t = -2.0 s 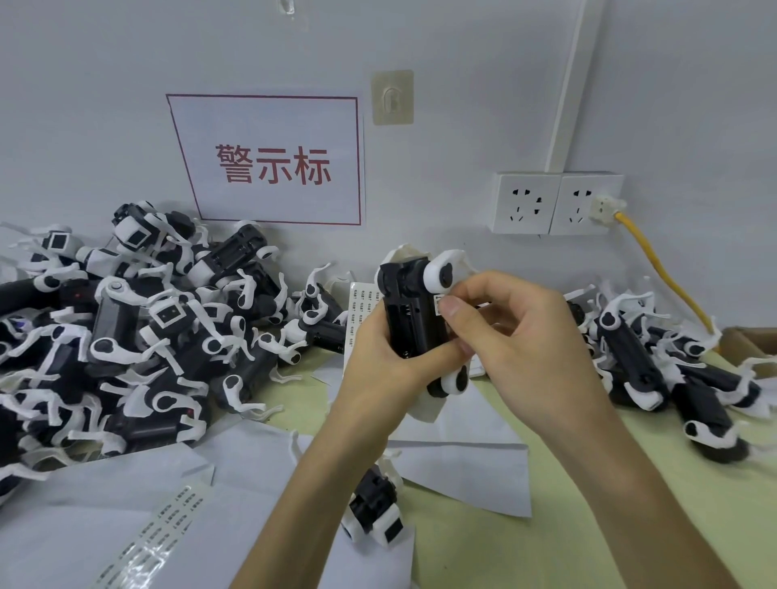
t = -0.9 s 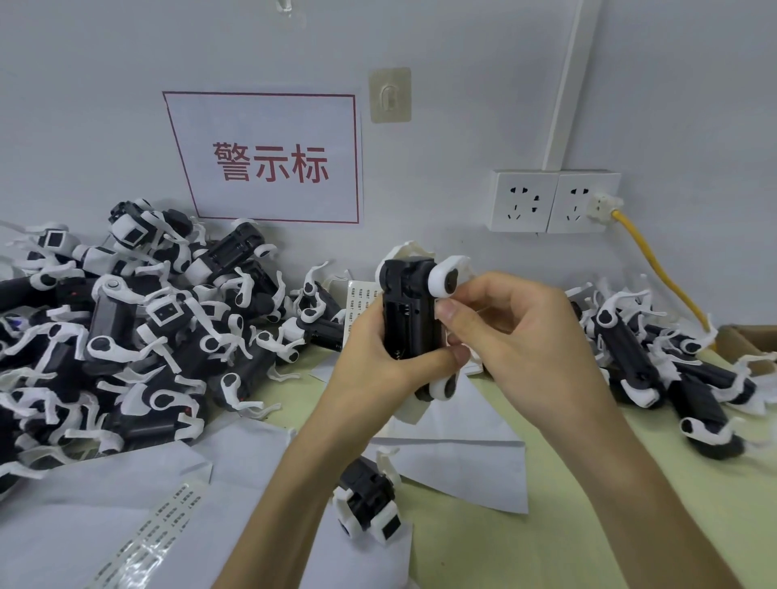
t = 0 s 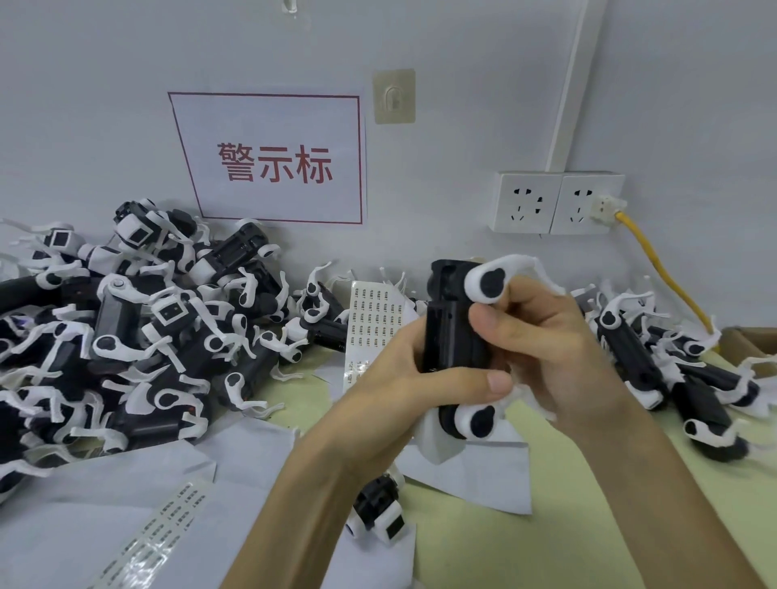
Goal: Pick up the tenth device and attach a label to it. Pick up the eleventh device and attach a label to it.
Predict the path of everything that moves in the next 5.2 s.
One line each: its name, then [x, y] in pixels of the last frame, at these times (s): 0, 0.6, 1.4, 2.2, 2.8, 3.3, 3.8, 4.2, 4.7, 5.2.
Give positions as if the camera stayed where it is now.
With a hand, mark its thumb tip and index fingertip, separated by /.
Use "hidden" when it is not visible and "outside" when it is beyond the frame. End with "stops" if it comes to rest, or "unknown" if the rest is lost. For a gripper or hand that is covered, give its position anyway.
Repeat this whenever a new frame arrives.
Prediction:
black and white robot dog toy: [459, 346] [463, 346] [465, 367] [500, 355] [638, 374] outside stops
label sheet with white backing paper: [380, 346] [380, 346] [380, 346] [380, 346] [380, 346] [394, 345] [403, 345] [416, 343] [411, 338] [419, 341]
left hand: [504, 388]/[502, 352] [506, 380]/[505, 358] [489, 349]/[467, 352] [459, 348]/[459, 325] unknown
right hand: [475, 315]/[491, 336] [480, 332]/[517, 336] [497, 313]/[470, 321] [518, 311]/[508, 342] unknown

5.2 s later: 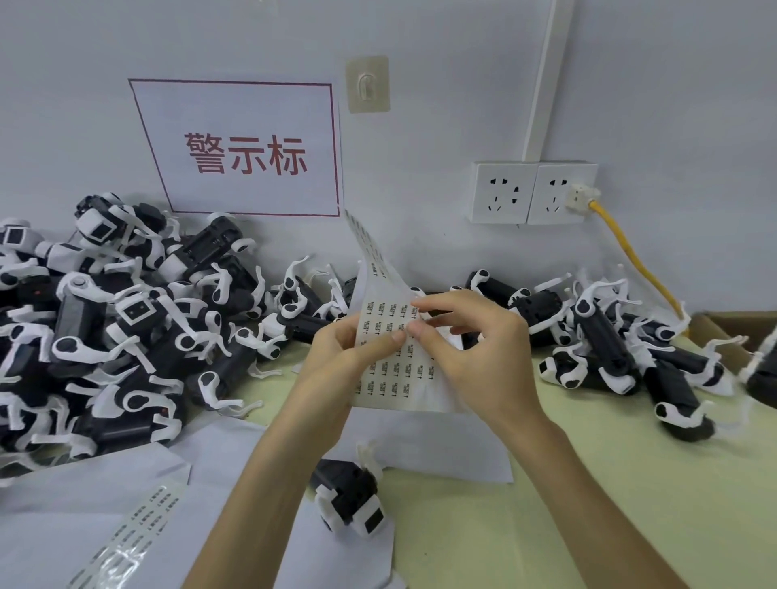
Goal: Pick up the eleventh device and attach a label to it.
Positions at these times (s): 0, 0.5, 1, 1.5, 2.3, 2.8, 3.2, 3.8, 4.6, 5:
black and white robot dog toy: [347, 489] [347, 489] [347, 489] [347, 489] [347, 489] [347, 489] [347, 489] [418, 396] [421, 357] [377, 297]
label sheet with white backing paper: [391, 334] [391, 340] [375, 349] [377, 374] stops
small white label: hidden [415, 312] [406, 300] [404, 289] [406, 311] [406, 318] hidden hidden hidden [447, 242]
left hand: [403, 336]/[413, 323] [398, 333]/[406, 320] [359, 326]/[305, 290] [396, 291]/[402, 288] [399, 308]/[406, 312] [349, 286]/[348, 253] [281, 293]/[305, 281] [425, 467]/[423, 372] [449, 373]/[435, 376] [385, 291]/[387, 282]
right hand: [411, 322]/[413, 303] [413, 323]/[413, 306] [432, 300]/[413, 302] [444, 288]/[402, 289] [410, 316]/[413, 309] [403, 324]/[409, 309] [356, 460]/[326, 390] [434, 325]/[419, 290] [408, 315]/[387, 287] [432, 276]/[436, 244]

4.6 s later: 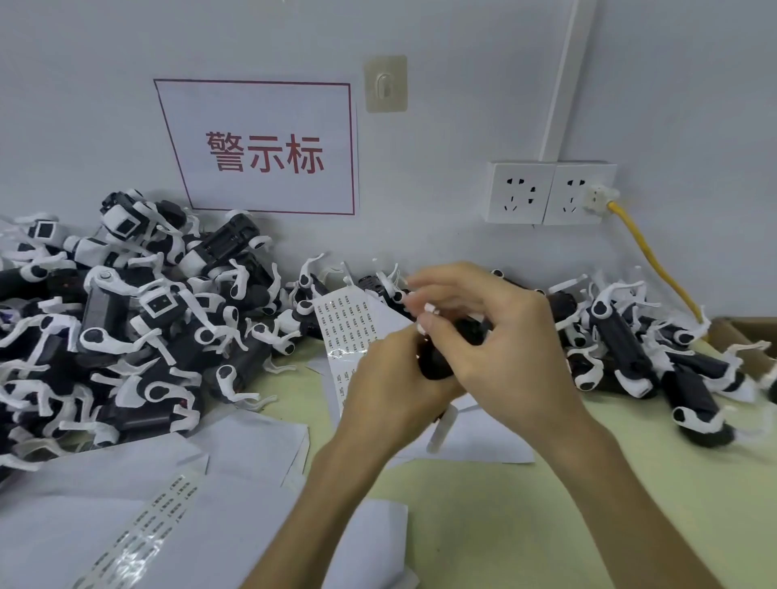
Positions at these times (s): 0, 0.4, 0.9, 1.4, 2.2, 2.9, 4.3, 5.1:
black and white robot dog toy: [447, 352] [401, 293] [460, 274] [436, 297] [434, 283] [434, 283] [467, 305] [449, 307]
small white label: hidden [467, 240] [512, 217] [534, 202] [456, 273] [457, 273] hidden [451, 301]
left hand: [467, 371]/[451, 374] [404, 288]/[405, 280] [365, 269]/[427, 273] [456, 305]/[457, 307] [469, 297]/[452, 278] [468, 299]/[448, 281] [487, 322]/[494, 288] [470, 307]/[464, 308]
right hand: [426, 313]/[407, 284] [453, 274]/[456, 243] [517, 244]/[503, 229] [523, 233]/[537, 210] [458, 267]/[458, 281] [456, 265]/[459, 277] [481, 280]/[485, 292] [461, 298]/[469, 314]

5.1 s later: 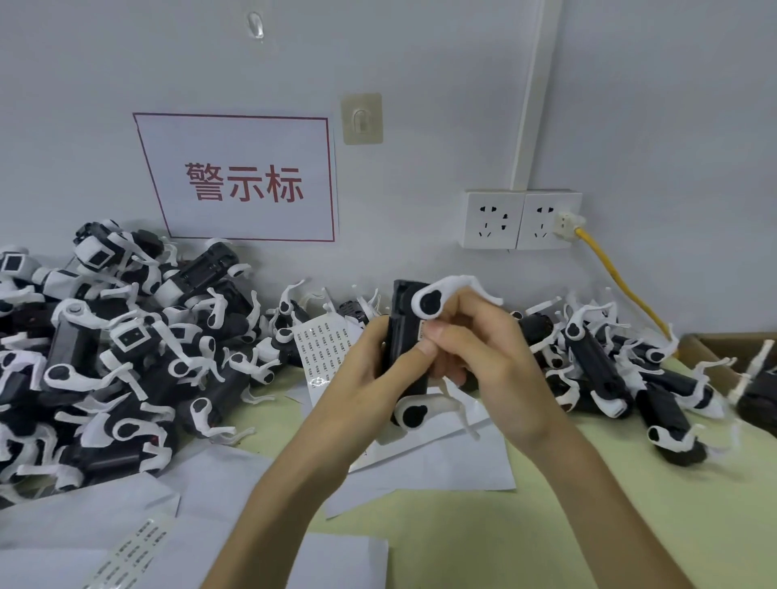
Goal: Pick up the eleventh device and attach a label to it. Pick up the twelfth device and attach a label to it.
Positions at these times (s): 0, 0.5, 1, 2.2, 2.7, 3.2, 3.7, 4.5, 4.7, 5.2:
black and white robot dog toy: [410, 346] [405, 349] [382, 358] hidden hidden hidden hidden hidden hidden hidden
label sheet with white backing paper: [342, 370] [342, 370] [342, 370] [342, 370] [358, 387] [363, 368] [363, 362] [369, 368] stops
left hand: [441, 337]/[437, 337] [421, 318]/[432, 357] [376, 320]/[418, 358] [240, 353]/[228, 336] [341, 397]/[313, 375] [361, 398]/[380, 362] [380, 392]/[400, 363] [379, 369]/[399, 350] [380, 377]/[399, 349] [383, 374]/[395, 350]
right hand: [432, 328]/[441, 343] [425, 324]/[432, 347] [404, 342]/[421, 359] [702, 302]/[688, 273] [443, 378]/[437, 351] [395, 377]/[392, 356] [383, 375]/[395, 340] [394, 376]/[397, 338] [393, 372]/[398, 343] [390, 369]/[398, 344]

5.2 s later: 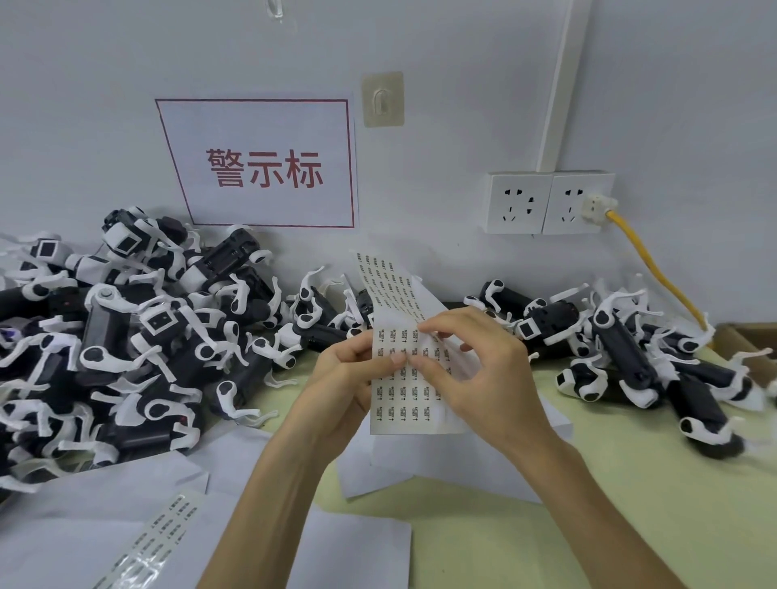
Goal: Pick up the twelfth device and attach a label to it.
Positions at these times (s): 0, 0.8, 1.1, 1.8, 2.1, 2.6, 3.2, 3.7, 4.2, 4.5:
label sheet with white backing paper: [407, 349] [410, 368] [406, 349] [406, 343] [409, 340] [408, 334] [408, 339] [384, 399] stops
small white label: hidden hidden hidden hidden hidden [433, 328] [428, 327] [443, 319] [436, 304] [468, 304]
left hand: [406, 360]/[418, 336] [409, 354]/[409, 340] [399, 355]/[400, 330] [402, 339]/[410, 318] [404, 341]/[405, 316] [406, 346]/[413, 317] [399, 338]/[395, 317] [345, 329]/[320, 292] [449, 350]/[456, 351] [476, 341]/[477, 304]
right hand: [413, 355]/[422, 330] [424, 350]/[419, 353] [418, 346]/[416, 330] [420, 347]/[419, 336] [434, 336]/[428, 330] [444, 332]/[433, 329] [440, 330]/[440, 332] [457, 326]/[441, 313] [447, 348]/[434, 303] [463, 313]/[455, 318]

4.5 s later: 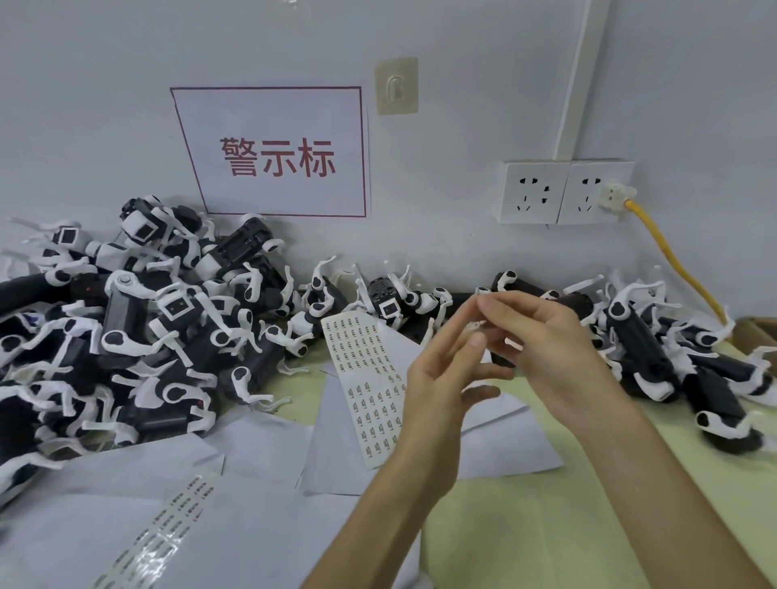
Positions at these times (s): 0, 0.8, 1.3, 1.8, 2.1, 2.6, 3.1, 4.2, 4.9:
black and white robot dog toy: [257, 367] [265, 361] [268, 380] [358, 281] [408, 288] [466, 313] [372, 289] [446, 303] [448, 306]
small white label: [482, 293] [510, 279] [479, 291] [450, 293] [471, 279] [507, 256] [493, 265] [461, 295] [460, 297]
left hand: [490, 330]/[492, 293] [308, 366]/[275, 339] [267, 381]/[262, 349] [364, 308]/[345, 272] [417, 317]/[401, 279] [411, 302]/[454, 323] [376, 290]/[390, 293] [461, 332]/[455, 292] [466, 333]/[457, 297]
right hand: [477, 302]/[469, 307] [510, 287]/[512, 285] [487, 304]/[479, 301] [465, 300]/[447, 302] [453, 301]/[430, 314] [491, 285]/[492, 266] [504, 280]/[493, 273] [462, 290]/[458, 298] [458, 291]/[457, 300]

